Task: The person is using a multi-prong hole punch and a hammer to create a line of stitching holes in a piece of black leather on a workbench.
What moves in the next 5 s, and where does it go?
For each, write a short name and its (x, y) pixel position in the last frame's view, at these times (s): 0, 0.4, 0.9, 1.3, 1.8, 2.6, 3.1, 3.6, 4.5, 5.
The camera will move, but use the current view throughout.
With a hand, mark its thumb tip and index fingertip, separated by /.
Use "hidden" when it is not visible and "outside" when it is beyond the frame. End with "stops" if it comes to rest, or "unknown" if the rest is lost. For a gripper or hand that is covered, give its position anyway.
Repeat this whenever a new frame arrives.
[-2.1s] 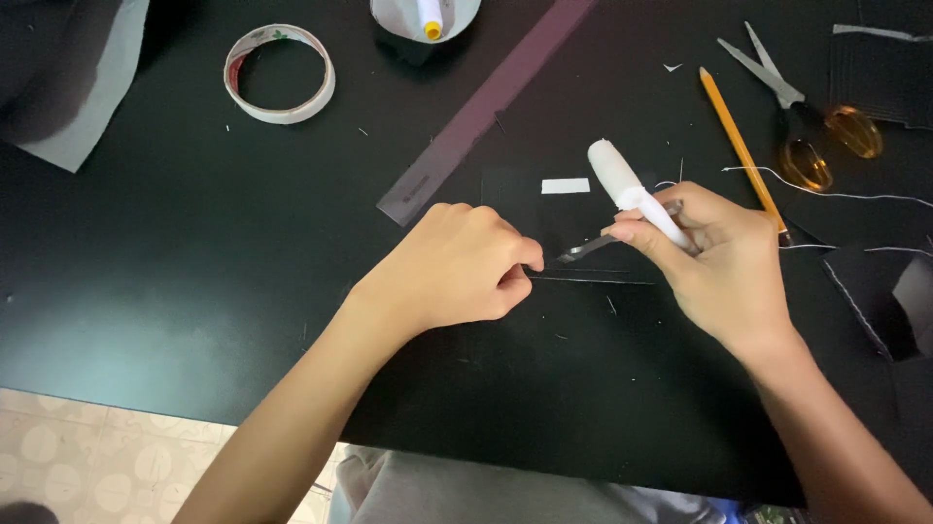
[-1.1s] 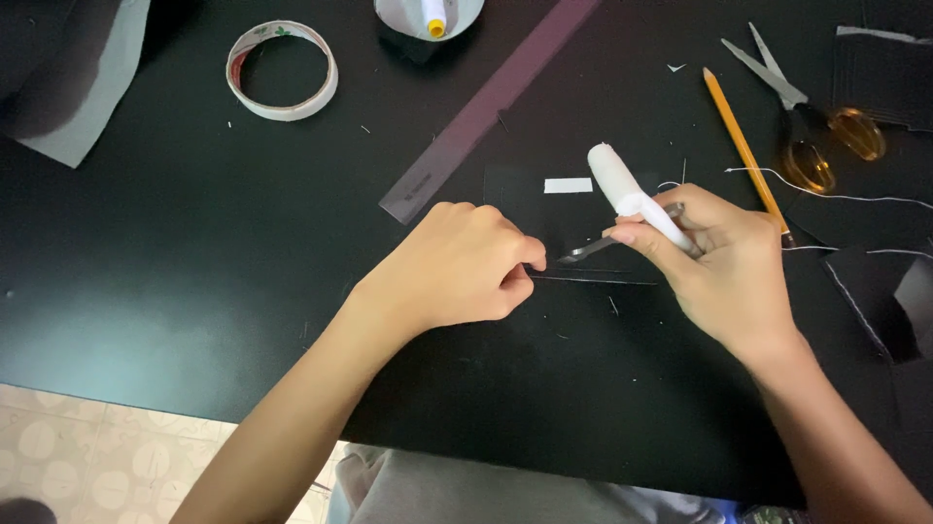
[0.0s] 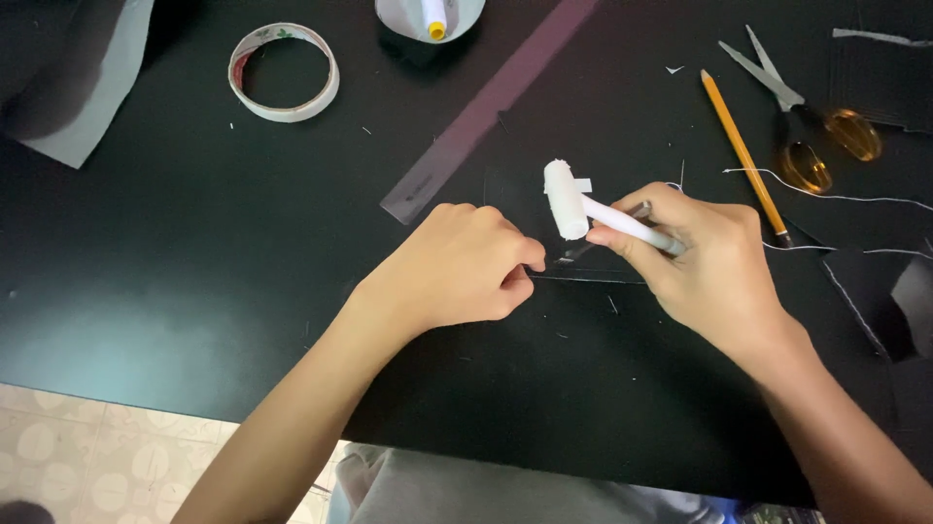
small white hammer: (601, 213) (579, 216) (560, 223) (557, 216) (594, 212) (577, 224) (565, 231) (701, 182) (680, 234) (674, 236)
left hand: (511, 268)/(517, 283) (513, 271)/(518, 283) (580, 259)/(571, 239) (582, 250)/(577, 236) (524, 253)/(526, 272) (529, 260)/(536, 265) (585, 257)/(571, 234) (578, 257)/(566, 258) stops
right hand: (594, 240)/(609, 229) (583, 242)/(599, 232) (576, 244)/(585, 236) (576, 241)/(581, 221) (594, 244)/(606, 220) (589, 244)/(600, 237) (585, 248)/(586, 231) (748, 253)/(709, 232) (783, 301)/(760, 280) (776, 310)/(761, 302)

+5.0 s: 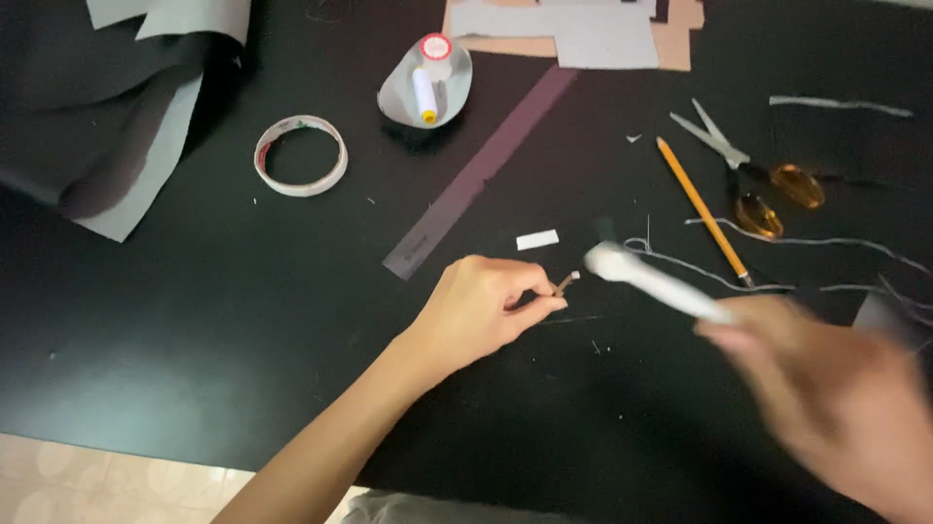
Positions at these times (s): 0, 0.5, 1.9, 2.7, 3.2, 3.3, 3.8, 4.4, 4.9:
small white hammer: (649, 281) (677, 278) (631, 288) (596, 250) (586, 290) (589, 282) (619, 225) (597, 237) (594, 241)
metal multi-prong hole punch: (566, 284) (569, 289) (566, 290) (565, 276) (599, 283) (595, 278) (602, 270) (592, 274) (591, 274)
left hand: (562, 299)/(545, 306) (566, 302)/(547, 309) (563, 307)/(551, 310) (556, 305)/(553, 288) (506, 311)/(513, 324) (505, 311)/(509, 324) (503, 306)/(514, 318) (482, 307)/(481, 332) (483, 307)/(482, 330)
right hand: (744, 344)/(732, 338) (758, 345)/(744, 357) (768, 377)/(742, 358) (558, 301)/(562, 253) (579, 302)/(578, 292) (582, 298)/(582, 287) (592, 273)/(590, 277) (575, 281)/(578, 279) (573, 284)/(576, 281)

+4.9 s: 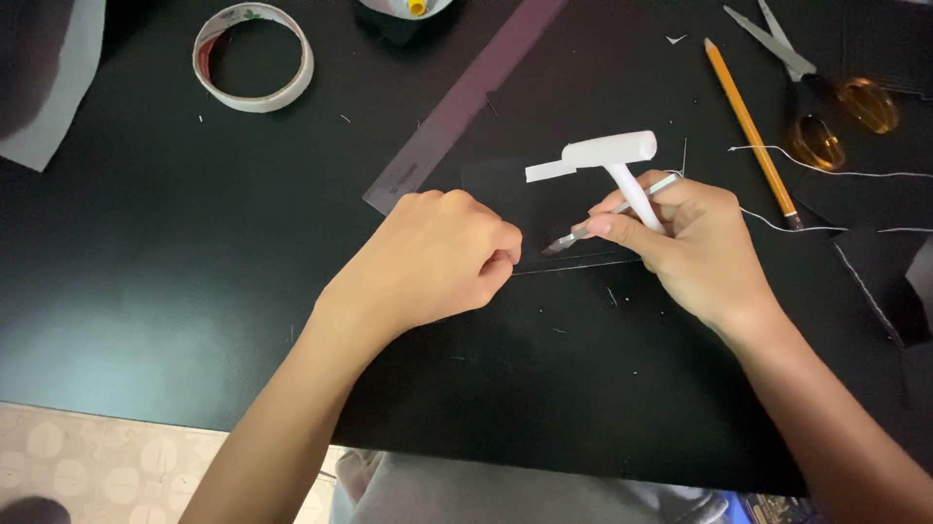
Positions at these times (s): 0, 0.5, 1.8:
small white hammer: (618, 172) (610, 184) (546, 234)
metal multi-prong hole punch: (611, 213) (606, 217) (572, 224)
left hand: (480, 251)/(479, 278) (480, 253)/(478, 279) (458, 182)/(485, 182)
right hand: (588, 225)/(591, 221) (586, 229)/(590, 223) (561, 256)/(562, 238)

